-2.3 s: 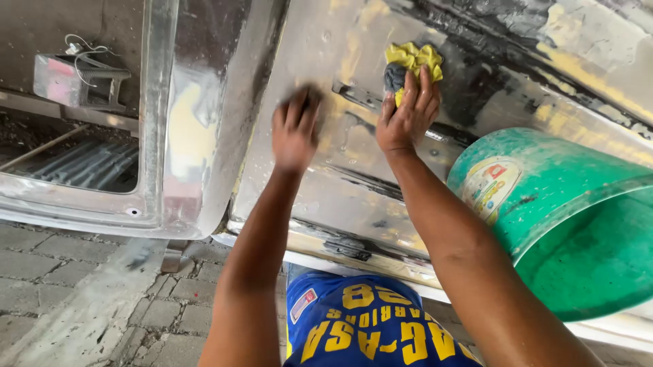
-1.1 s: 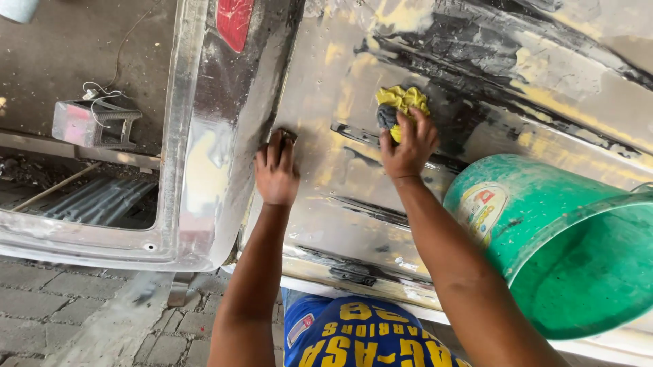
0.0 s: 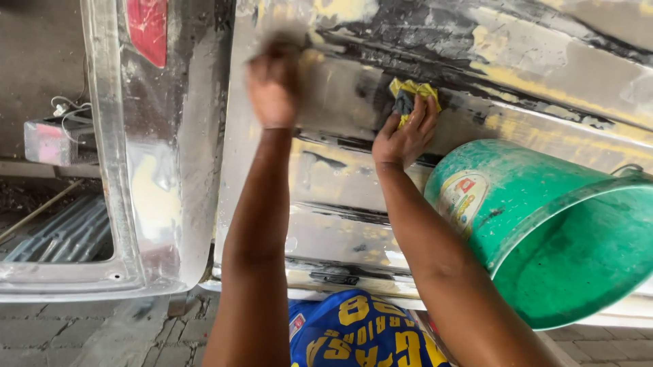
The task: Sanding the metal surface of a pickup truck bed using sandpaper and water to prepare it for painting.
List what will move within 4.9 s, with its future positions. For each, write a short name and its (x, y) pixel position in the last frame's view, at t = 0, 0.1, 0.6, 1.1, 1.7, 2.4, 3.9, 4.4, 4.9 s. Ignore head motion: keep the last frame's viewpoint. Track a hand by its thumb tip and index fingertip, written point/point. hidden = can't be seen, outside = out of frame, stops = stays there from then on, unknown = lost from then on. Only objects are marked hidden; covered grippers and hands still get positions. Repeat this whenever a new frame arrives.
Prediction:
yellow and grey rag: (412, 99) (413, 100) (419, 100) (417, 100) (417, 101) (416, 101) (414, 97) (390, 94) (391, 91)
dark folded sandpaper piece: (283, 48) (300, 52) (374, 83) (355, 65) (336, 56) (269, 55) (354, 106) (309, 93) (265, 68)
left hand: (319, 91)/(312, 63) (309, 71)/(302, 55) (394, 113)/(392, 96) (352, 94)/(362, 78) (341, 82)/(345, 63) (277, 68)/(272, 58) (341, 127)/(354, 111) (309, 121)/(314, 105) (278, 90)/(278, 72)
right hand: (397, 113)/(419, 95) (399, 113)/(420, 96) (400, 108)/(418, 97) (400, 109)/(416, 96) (399, 110)/(418, 96) (400, 109)/(418, 96) (394, 109)/(415, 93) (372, 114)/(387, 91) (373, 110)/(387, 90)

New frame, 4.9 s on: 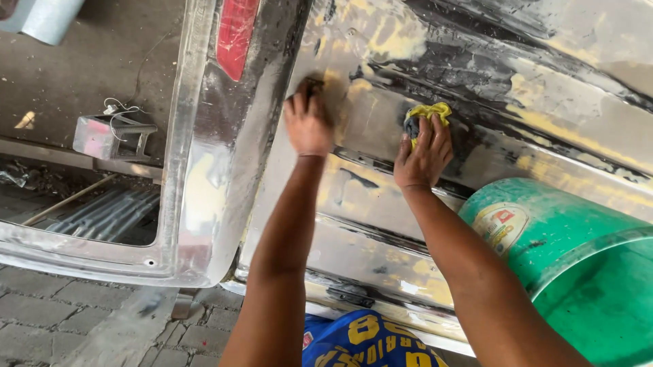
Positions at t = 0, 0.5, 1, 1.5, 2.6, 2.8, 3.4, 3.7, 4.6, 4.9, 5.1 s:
dark folded sandpaper piece: (312, 87) (360, 102) (346, 121) (302, 114) (298, 89) (285, 129) (303, 169) (333, 83) (337, 138) (354, 137) (332, 117)
left hand: (320, 107)/(323, 91) (353, 126)/(351, 104) (340, 139)/(345, 125) (304, 134)/(308, 113) (303, 116)/(303, 91) (290, 153)/(291, 126) (307, 179)/(312, 163) (330, 109)/(334, 89) (338, 152)/(342, 137) (350, 160)/(360, 141) (335, 137)/(341, 124)

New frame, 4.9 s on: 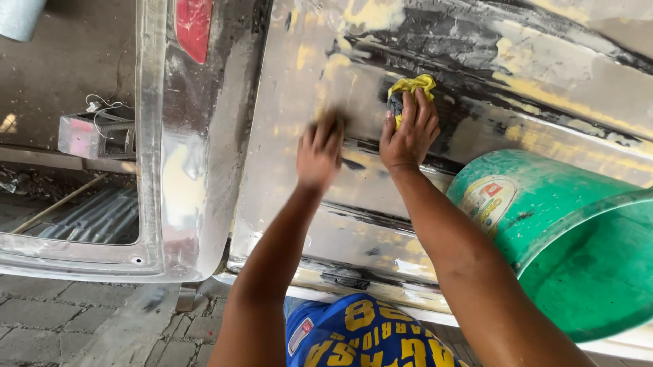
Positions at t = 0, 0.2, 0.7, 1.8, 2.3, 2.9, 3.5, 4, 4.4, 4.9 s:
yellow and grey rag: (410, 93) (410, 93) (409, 93) (410, 91) (409, 91) (413, 85) (411, 90) (412, 92) (330, 62) (278, 191)
dark folded sandpaper piece: (335, 118) (310, 99) (316, 96) (307, 110) (313, 81) (338, 60) (352, 91) (286, 126) (285, 158) (264, 216)
left hand: (333, 143)/(341, 121) (316, 120)/(320, 105) (315, 122)/(331, 107) (310, 128)/(329, 120) (316, 103)/(323, 90) (336, 92)/(345, 67) (352, 114)/(355, 100) (302, 156)/(306, 134) (290, 174)/(288, 160) (272, 219)/(268, 212)
right hand: (389, 113)/(406, 92) (389, 113)/(406, 93) (389, 112)/(404, 92) (393, 111)/(405, 92) (396, 110)/(411, 89) (395, 109)/(409, 89) (396, 110)/(411, 88) (398, 110)/(413, 87) (310, 80)/(313, 50) (274, 196)/(267, 191)

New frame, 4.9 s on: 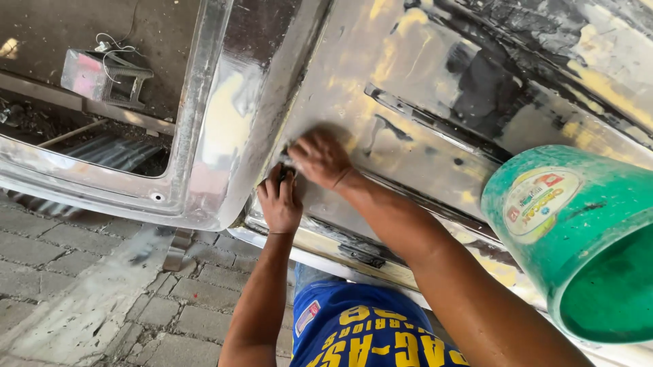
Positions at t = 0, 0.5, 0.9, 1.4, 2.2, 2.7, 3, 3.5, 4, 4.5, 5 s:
yellow and grey rag: (304, 151) (401, 142) (404, 144) (397, 153) (395, 154) (397, 151) (398, 153) (400, 152) (398, 151) (396, 148) (368, 129)
dark folded sandpaper piece: (285, 174) (354, 127) (365, 124) (380, 115) (361, 72) (344, 78) (332, 91) (303, 133) (284, 146) (294, 156) (303, 158)
left hand: (293, 179)/(290, 171) (343, 149)/(343, 140) (357, 149)/(362, 137) (372, 129)/(377, 121) (359, 91)/(367, 83) (341, 97)/(347, 83) (329, 111)/(336, 93) (301, 148)/(307, 135) (283, 160)/(289, 146) (293, 171)/(297, 160) (300, 175)/(308, 162)
right hand: (298, 155)/(293, 148) (389, 160)/(403, 136) (395, 162)/(409, 139) (388, 171)/(398, 149) (389, 172)/(399, 149) (387, 173)/(397, 150) (389, 172)/(398, 149) (390, 171)/(398, 149) (389, 173)/(398, 150) (386, 168)/(394, 146) (358, 149)/(364, 123)

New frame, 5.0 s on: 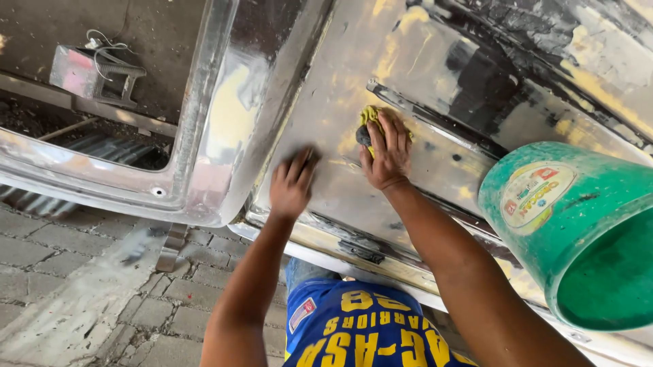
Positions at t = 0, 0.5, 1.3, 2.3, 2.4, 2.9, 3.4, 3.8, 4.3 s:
dark folded sandpaper piece: (308, 156) (322, 123) (295, 174) (332, 108) (309, 159) (336, 115) (353, 61) (298, 162) (279, 183)
left hand: (305, 173)/(314, 160) (319, 146)/(329, 127) (295, 188)/(304, 175) (332, 130)/(336, 114) (305, 180)/(316, 163) (331, 137)/(340, 119) (354, 89)/(355, 78) (296, 179)/(303, 167) (279, 194)/(282, 186)

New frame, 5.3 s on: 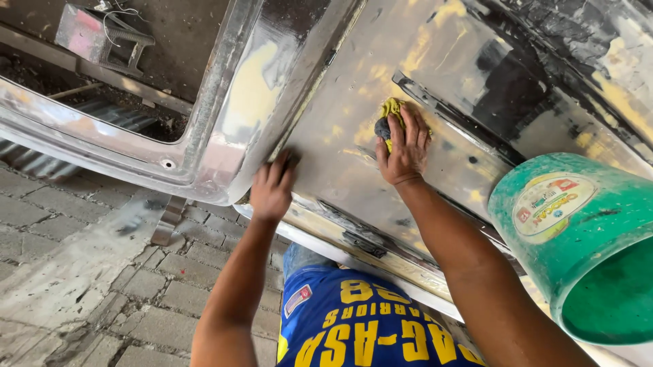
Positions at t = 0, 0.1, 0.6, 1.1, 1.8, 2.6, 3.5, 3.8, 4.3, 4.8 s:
yellow and grey rag: (391, 120) (390, 120) (393, 119) (395, 116) (399, 115) (414, 145) stops
dark folded sandpaper piece: (290, 158) (278, 178) (299, 172) (323, 134) (346, 152) (412, 72) (399, 54) (375, 69) (389, 39) (476, 1)
left hand: (285, 175)/(293, 161) (279, 187)/(284, 176) (297, 188)/(302, 177) (318, 151)/(326, 138) (346, 162)/(356, 150) (405, 94)/(417, 81) (358, 111)/(344, 67) (357, 110)/(343, 66) (359, 107)/(341, 65) (366, 111)/(346, 69)
right hand: (379, 139)/(391, 114) (380, 138)/(391, 113) (381, 138)/(392, 113) (382, 139)/(392, 114) (382, 140)/(394, 114) (401, 149)/(425, 128) (402, 68)/(396, 57) (382, 77)/(378, 60) (391, 46)/(386, 35) (461, 18)/outside

